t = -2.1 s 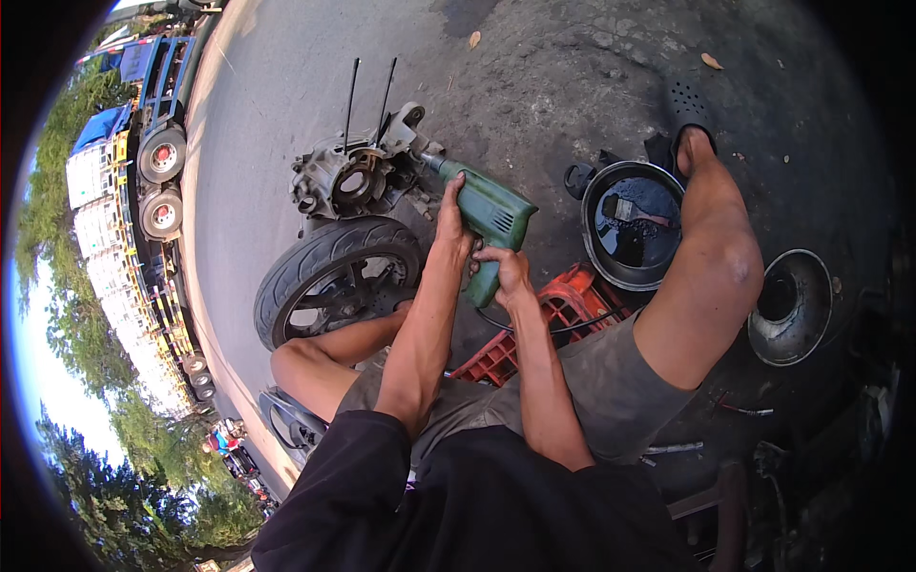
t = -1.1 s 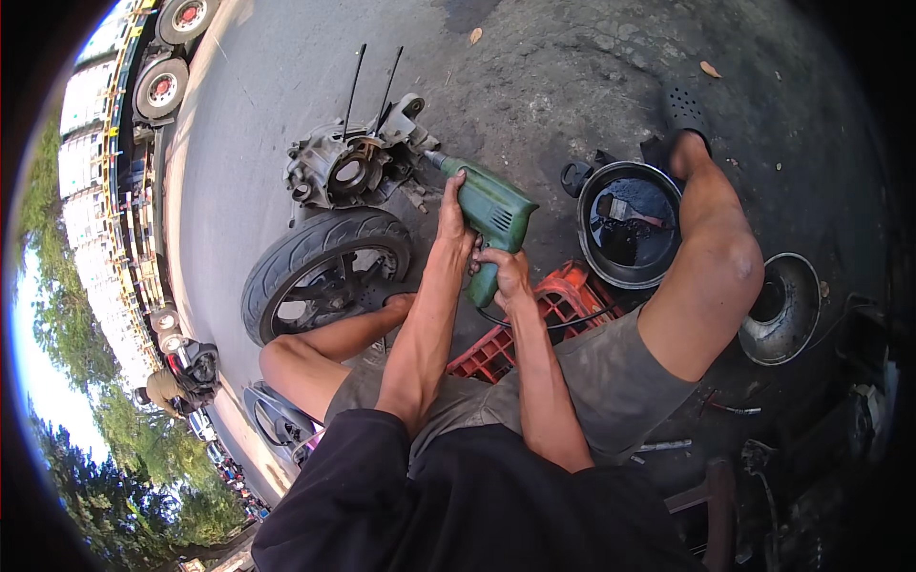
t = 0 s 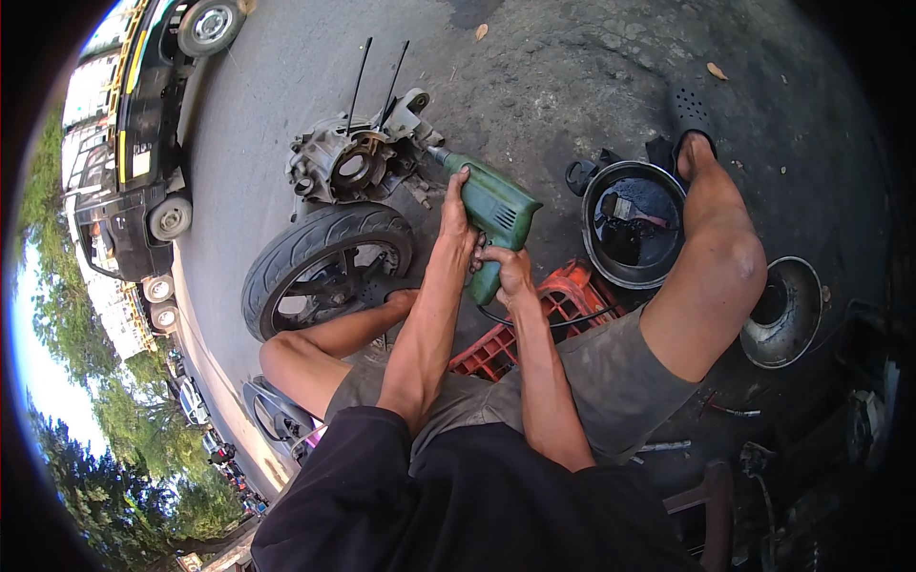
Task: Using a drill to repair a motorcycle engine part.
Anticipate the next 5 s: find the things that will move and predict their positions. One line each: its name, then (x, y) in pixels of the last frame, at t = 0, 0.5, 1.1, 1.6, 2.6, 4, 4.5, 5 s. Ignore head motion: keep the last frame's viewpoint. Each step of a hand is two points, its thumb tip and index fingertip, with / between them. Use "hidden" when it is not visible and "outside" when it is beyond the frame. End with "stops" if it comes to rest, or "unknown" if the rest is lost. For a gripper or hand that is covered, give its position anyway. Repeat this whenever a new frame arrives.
green electric drill: (494, 204) (496, 203) (496, 202) (499, 201) (483, 188) (485, 162) (488, 160) (492, 157)
left hand: (465, 169)/(482, 175) (465, 169)/(482, 175) (465, 168)/(481, 176) (469, 163)/(485, 171) (454, 154)/(464, 163) (460, 143)/(467, 156) (463, 140)/(471, 147) (467, 137)/(474, 142)
right hand: (482, 251)/(481, 243) (483, 251)/(482, 242) (483, 249)/(481, 241) (485, 246)/(483, 236) (471, 230)/(469, 221) (473, 203)/(471, 195) stops

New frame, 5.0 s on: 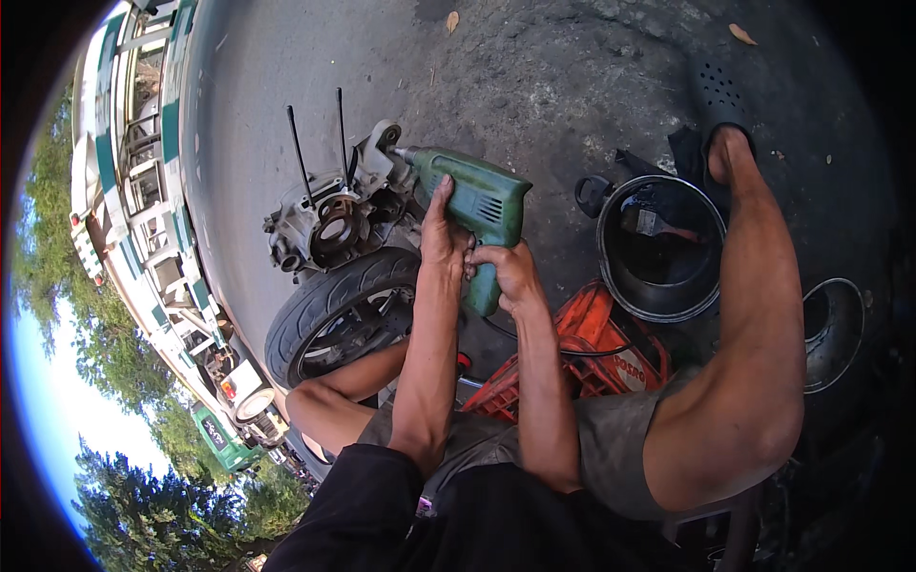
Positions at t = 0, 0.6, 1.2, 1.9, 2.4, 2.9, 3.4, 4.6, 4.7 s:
green electric drill: (479, 196) (493, 199) (477, 211) (481, 213) (483, 217) (490, 227) stops
left hand: (445, 179)/(459, 175) (456, 184)/(472, 183) (444, 197)/(457, 191) (448, 198)/(464, 198) (454, 203)/(466, 207) (466, 212)/(466, 215) (468, 209)/(464, 214) (549, 208)/(534, 201) (549, 208)/(532, 211)
right hand: (470, 256)/(468, 246) (479, 262)/(476, 247) (472, 272)/(467, 261) (479, 273)/(474, 262) (483, 276)/(475, 263) (489, 287)/(480, 273) (493, 285)/(482, 266) (497, 285)/(487, 271) (496, 284)/(487, 272)

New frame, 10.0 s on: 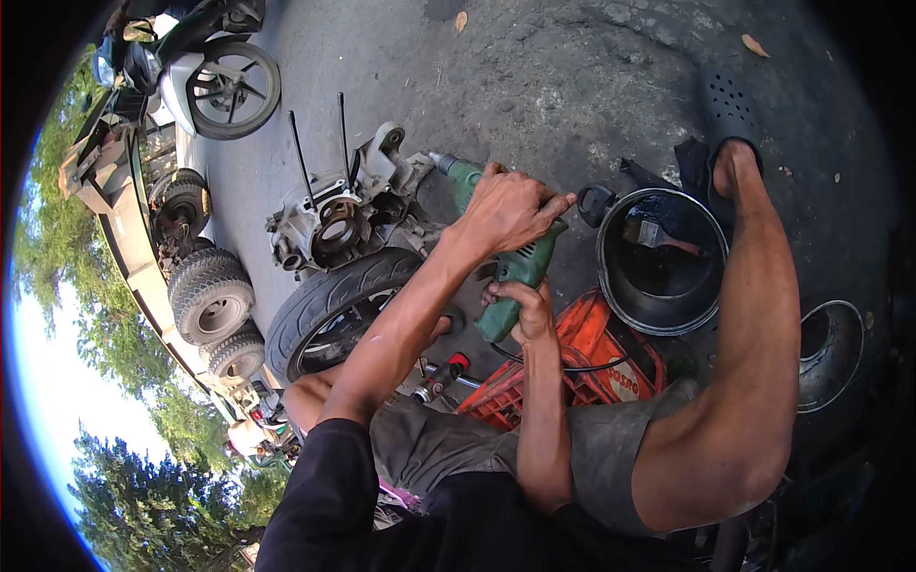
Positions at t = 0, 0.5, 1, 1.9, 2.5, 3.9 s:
green electric drill: (512, 227) (514, 232) (497, 227) (483, 231) (487, 236) (495, 236)
left hand: (570, 199)/(543, 212) (559, 195)/(521, 207) (532, 189)/(502, 210) (520, 200)/(487, 211) (524, 206)/(495, 213) (531, 202)/(504, 214)
right hand: (499, 287)/(493, 272) (516, 288)/(497, 268) (501, 252)/(500, 250) (492, 250)/(484, 256) (511, 251)/(488, 261) (522, 250)/(496, 259)

